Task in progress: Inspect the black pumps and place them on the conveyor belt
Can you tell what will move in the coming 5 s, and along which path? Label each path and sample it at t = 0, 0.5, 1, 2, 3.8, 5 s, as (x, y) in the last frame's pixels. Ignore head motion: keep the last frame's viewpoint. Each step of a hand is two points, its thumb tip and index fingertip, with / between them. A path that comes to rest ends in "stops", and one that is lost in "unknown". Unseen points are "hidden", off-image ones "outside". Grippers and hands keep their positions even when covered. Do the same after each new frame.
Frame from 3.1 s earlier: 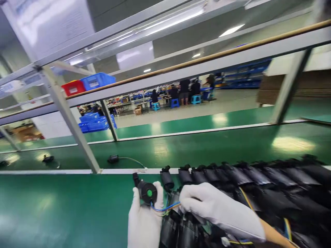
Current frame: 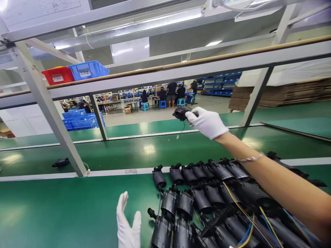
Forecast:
black pump with wires: (182, 114) (172, 144) (123, 158) stops
black pump with wires: hidden hidden (231, 167) (161, 215) (201, 154) (207, 147)
right hand: (184, 115)/(187, 118) (167, 149)/(169, 147) (223, 166)/(221, 162) (171, 181)/(163, 181) (219, 149)/(208, 166) (249, 171)/(256, 179)

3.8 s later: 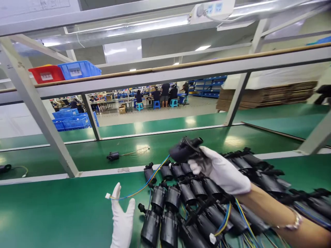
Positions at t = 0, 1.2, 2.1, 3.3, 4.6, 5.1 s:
black pump with wires: (184, 150) (192, 144) stops
black pump with wires: hidden (238, 176) hidden (157, 212) (156, 211) (155, 209)
left hand: (128, 196)/(117, 186) (138, 195)/(135, 189) unknown
right hand: (199, 145)/(190, 160) (226, 165)/(230, 171) (158, 183)/(150, 183) (174, 197)/(181, 212) (173, 193)/(175, 214) (170, 191)/(174, 212)

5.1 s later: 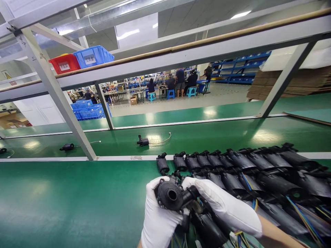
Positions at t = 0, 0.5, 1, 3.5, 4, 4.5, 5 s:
black pump with wires: (172, 195) (171, 196) (173, 197) (199, 138) stops
black pump with wires: hidden hidden hidden (268, 156) (203, 176) (169, 165) (195, 175)
left hand: (184, 209)/(161, 181) (187, 207)/(161, 182) (182, 207)/(163, 182) (142, 180)/(141, 179) (187, 173)/(191, 164) (156, 157)/(174, 157) (186, 167)/(202, 169)
right hand: (189, 180)/(191, 200) (188, 181)/(192, 201) (189, 182)/(192, 202) (243, 135)/(245, 137) (200, 164)/(198, 165) unknown

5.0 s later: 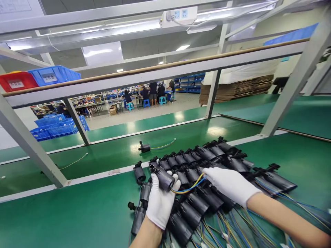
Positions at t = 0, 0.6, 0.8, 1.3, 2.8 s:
black pump with wires: (163, 178) (167, 177) (167, 178) (143, 166) (139, 200)
left hand: (154, 172)/(166, 172) (159, 171)/(169, 170) (159, 172)/(170, 171) (132, 163)/(141, 157) (133, 190)/(108, 189)
right hand: (212, 173)/(203, 172) (216, 179)/(209, 177) (219, 177)/(209, 171) (183, 189)/(168, 173) (154, 195)/(151, 204)

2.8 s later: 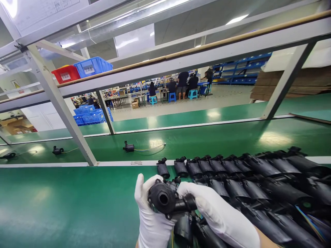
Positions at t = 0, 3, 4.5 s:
black pump with wires: (167, 198) (211, 148) (211, 148)
black pump with wires: hidden (314, 177) (181, 215)
left hand: (164, 187)/(136, 179) (186, 203)/(186, 200) (201, 224)/(169, 185)
right hand: (194, 201)/(183, 208) (305, 164)/(309, 165) (216, 214)/(206, 234)

